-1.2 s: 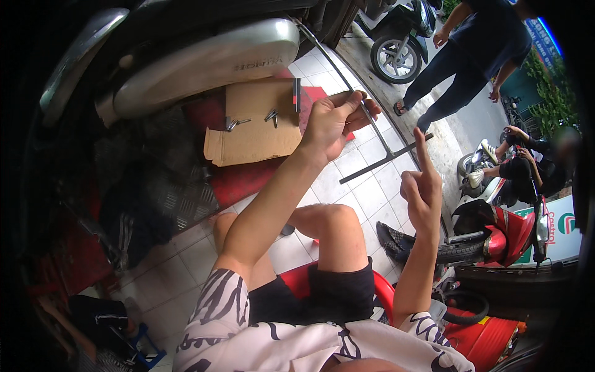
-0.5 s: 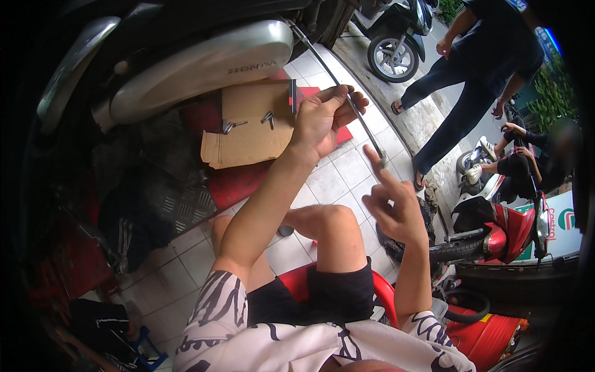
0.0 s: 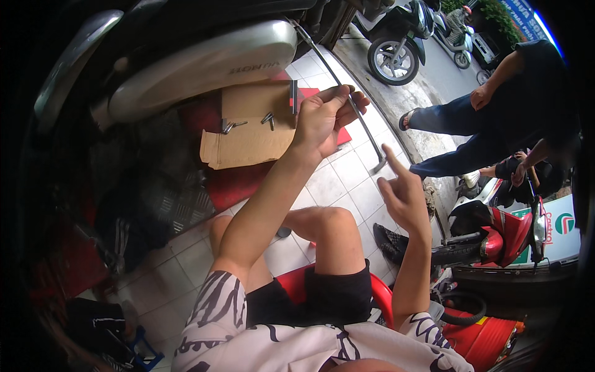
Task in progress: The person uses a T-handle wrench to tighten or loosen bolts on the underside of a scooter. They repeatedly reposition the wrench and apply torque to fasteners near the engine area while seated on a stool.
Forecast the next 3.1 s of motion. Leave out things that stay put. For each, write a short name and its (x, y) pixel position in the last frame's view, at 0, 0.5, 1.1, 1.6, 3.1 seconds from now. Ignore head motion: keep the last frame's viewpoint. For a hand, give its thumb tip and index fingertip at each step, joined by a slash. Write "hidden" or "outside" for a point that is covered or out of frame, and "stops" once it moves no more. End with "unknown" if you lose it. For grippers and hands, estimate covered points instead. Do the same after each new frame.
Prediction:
metal T-handle wrench: (359, 113) (357, 112) (354, 111) (354, 93) (365, 109)
left hand: (344, 88)/(353, 91) (340, 85)/(349, 86) (336, 80)/(345, 83) (335, 78)/(350, 86) (318, 98)/(320, 102)
right hand: (380, 190)/(384, 147) (375, 191)/(381, 145) (378, 151)/(389, 129) (379, 125)/(368, 103) (395, 116)/(393, 115)

